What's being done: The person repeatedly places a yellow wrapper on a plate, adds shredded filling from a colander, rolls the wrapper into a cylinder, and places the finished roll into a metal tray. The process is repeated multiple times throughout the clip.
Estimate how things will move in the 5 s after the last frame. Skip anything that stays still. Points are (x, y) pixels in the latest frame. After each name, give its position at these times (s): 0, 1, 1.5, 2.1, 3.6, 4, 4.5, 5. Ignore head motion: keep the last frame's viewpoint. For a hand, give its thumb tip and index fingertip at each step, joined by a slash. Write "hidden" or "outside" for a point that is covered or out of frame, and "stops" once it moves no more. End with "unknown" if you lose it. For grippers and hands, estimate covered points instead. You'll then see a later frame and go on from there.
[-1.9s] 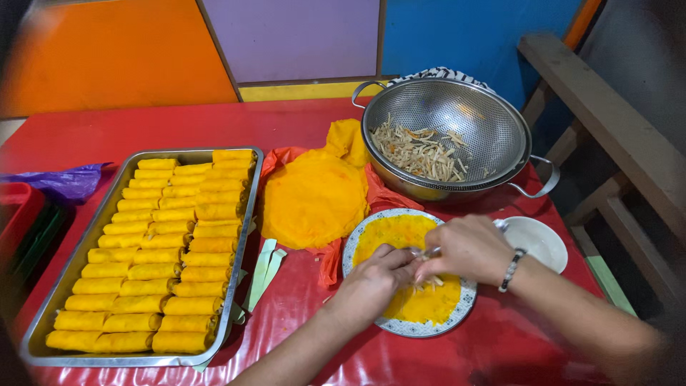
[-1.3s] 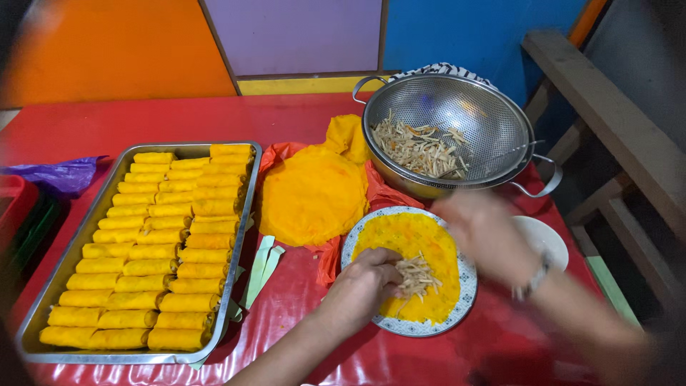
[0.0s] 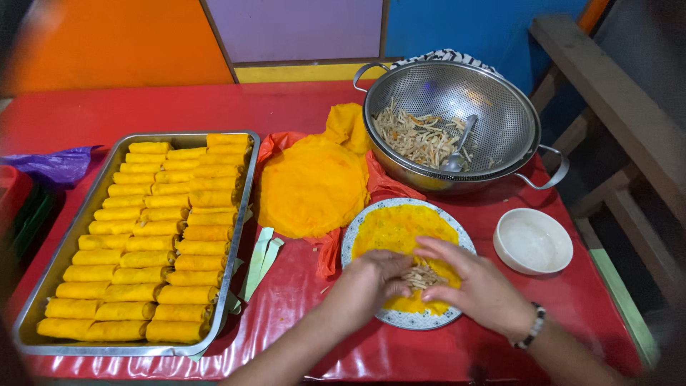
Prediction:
yellow spring roll wrapper: (408, 259) (407, 249) (411, 243) (411, 245) (413, 236) (417, 240) (415, 237) (409, 236)
left hand: (408, 292)/(413, 263) (416, 295)/(426, 271) (408, 266)/(407, 265) (393, 255)/(401, 246) (397, 272)/(402, 255) (401, 279)/(411, 250) (404, 273)/(410, 263) (407, 272)/(411, 264)
right hand: (426, 297)/(422, 241) (436, 295)/(434, 283) (428, 283)/(421, 261) (414, 285)/(414, 239) (411, 269)/(410, 241) (452, 272)/(438, 256) (430, 260)/(431, 248) (429, 268)/(426, 256)

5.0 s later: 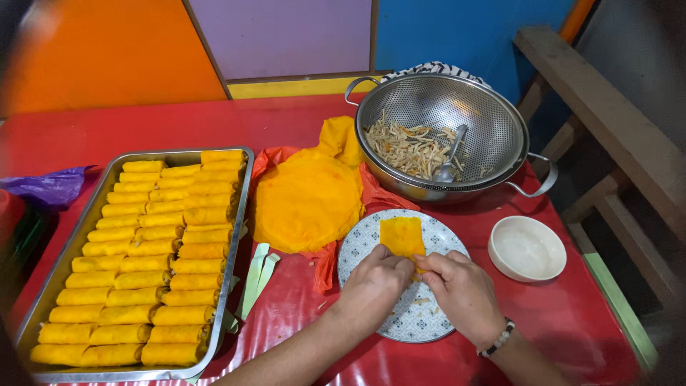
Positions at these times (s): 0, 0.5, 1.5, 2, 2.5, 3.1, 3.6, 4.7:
yellow spring roll wrapper: (404, 244) (412, 246) (407, 238) (404, 239) (405, 253) (409, 251) (408, 252) (401, 288)
left hand: (403, 280)/(407, 272) (408, 270)/(407, 224) (398, 264)/(397, 247) (396, 260)/(395, 248) (398, 257)/(397, 251) (395, 260)/(395, 249) (393, 252)/(396, 239) (380, 321)/(392, 285)
right hand: (424, 275)/(422, 263) (423, 280)/(419, 242) (404, 261)/(402, 250) (408, 265)/(408, 243) (410, 266)/(404, 255) (412, 263)/(411, 244) (415, 250)/(412, 245) (416, 321)/(393, 265)

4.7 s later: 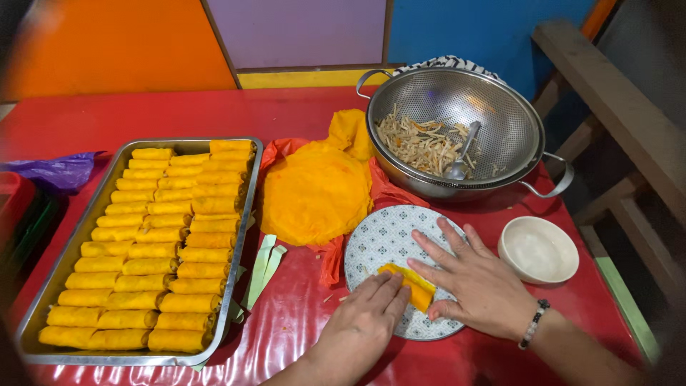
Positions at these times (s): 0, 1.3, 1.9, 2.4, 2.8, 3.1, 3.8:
yellow spring roll wrapper: (411, 286) (373, 264) (231, 239) (193, 223) (196, 225) stops
left hand: (388, 319)/(402, 283) (357, 272)/(363, 252) (225, 245)/(225, 227) (192, 217)/(190, 210) (233, 187)/(238, 181) (281, 179)/(280, 174) (290, 171)/(286, 165)
right hand: (425, 320)/(403, 263) (391, 278)/(383, 239) (387, 269)/(404, 199) (397, 257)/(406, 208) (400, 265)/(407, 217) (419, 268)/(423, 225) (418, 262)/(414, 229)

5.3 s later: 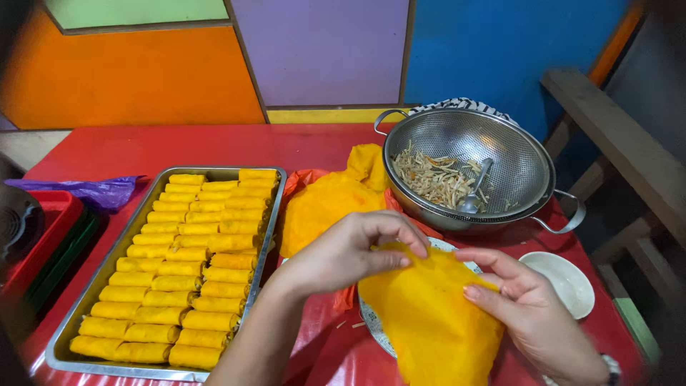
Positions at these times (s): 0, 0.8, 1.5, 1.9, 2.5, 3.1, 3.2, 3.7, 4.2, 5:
yellow spring roll wrapper: (434, 313) (429, 291) (422, 275) (422, 277) (421, 281) (420, 298) (420, 298) (420, 298) (427, 298) (427, 294)
metal spoon: (477, 187) (473, 192) (436, 171) (457, 167) (504, 158) (512, 178) (511, 191) (477, 273) (479, 260) (496, 195)
portion of shredded filling: hidden hidden hidden hidden (422, 181) (450, 178) (445, 193) (428, 308) (435, 305) (437, 304)
left hand: (405, 265)/(417, 256) (401, 243)/(412, 235) (401, 248)/(413, 243) (402, 251)/(413, 245) (401, 251)/(413, 247) (399, 239)/(409, 231) (393, 231)/(405, 220) (418, 304)/(440, 279) (427, 312)/(438, 292) (421, 316)/(432, 295)
right hand: (467, 289)/(454, 257) (489, 181)/(475, 180) (448, 174)/(437, 169) (437, 181)/(438, 184) (413, 186)/(453, 186) (448, 181)/(490, 193) (449, 197)/(501, 208) (423, 309)/(449, 286) (440, 315)/(457, 278) (455, 274)/(436, 245)

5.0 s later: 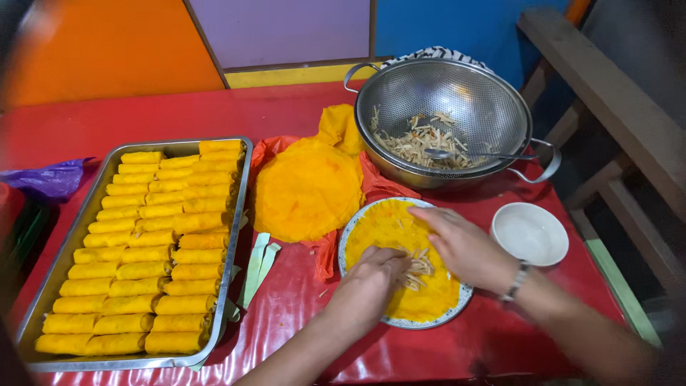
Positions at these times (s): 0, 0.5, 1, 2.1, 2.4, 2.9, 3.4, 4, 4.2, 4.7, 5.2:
yellow spring roll wrapper: (403, 262) (399, 262) (399, 261) (397, 258) (397, 249) (396, 247) (401, 242) (397, 241) stops
left hand: (400, 281)/(409, 260) (393, 291)/(400, 241) (405, 287)/(406, 265) (399, 278)/(401, 258) (411, 277)/(418, 265) (415, 275)/(410, 276) (402, 272)/(406, 268) (407, 286)/(403, 270) (399, 280)/(402, 268) (399, 261)/(392, 257) (365, 269)/(362, 261)
right hand: (432, 237)/(412, 210) (416, 300)/(404, 229) (413, 281)/(407, 216) (422, 321)/(423, 312) (426, 300)/(423, 292) (422, 286)/(422, 279) (414, 295)/(405, 268) (414, 283)/(406, 237) (412, 282)/(405, 259) (402, 277)/(399, 253) (413, 276)/(390, 259)

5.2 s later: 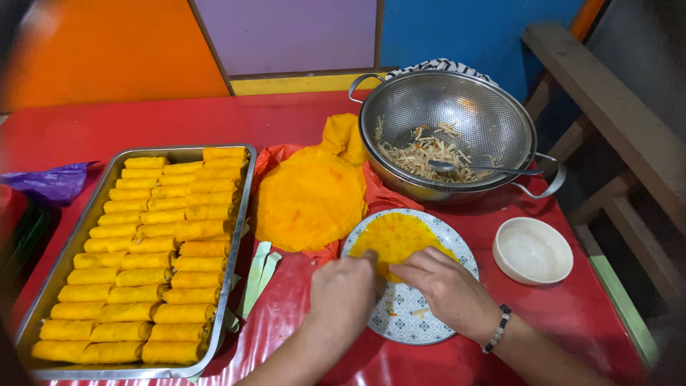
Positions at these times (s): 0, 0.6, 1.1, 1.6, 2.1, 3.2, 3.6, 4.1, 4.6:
left hand: (368, 277)/(365, 269) (403, 284)/(408, 272) (405, 288)/(415, 267) (403, 287)/(413, 272) (413, 287)/(413, 276) (414, 273)/(406, 219) (404, 280)/(401, 267) (406, 273)/(410, 248) (401, 246)/(398, 241)
right hand: (417, 285)/(394, 267) (414, 279)/(425, 245) (439, 287)/(430, 263) (451, 274)/(436, 253) (432, 273)/(427, 256) (417, 275)/(416, 251) (419, 274)/(416, 258) (414, 256)/(412, 251) (411, 249)/(408, 243)

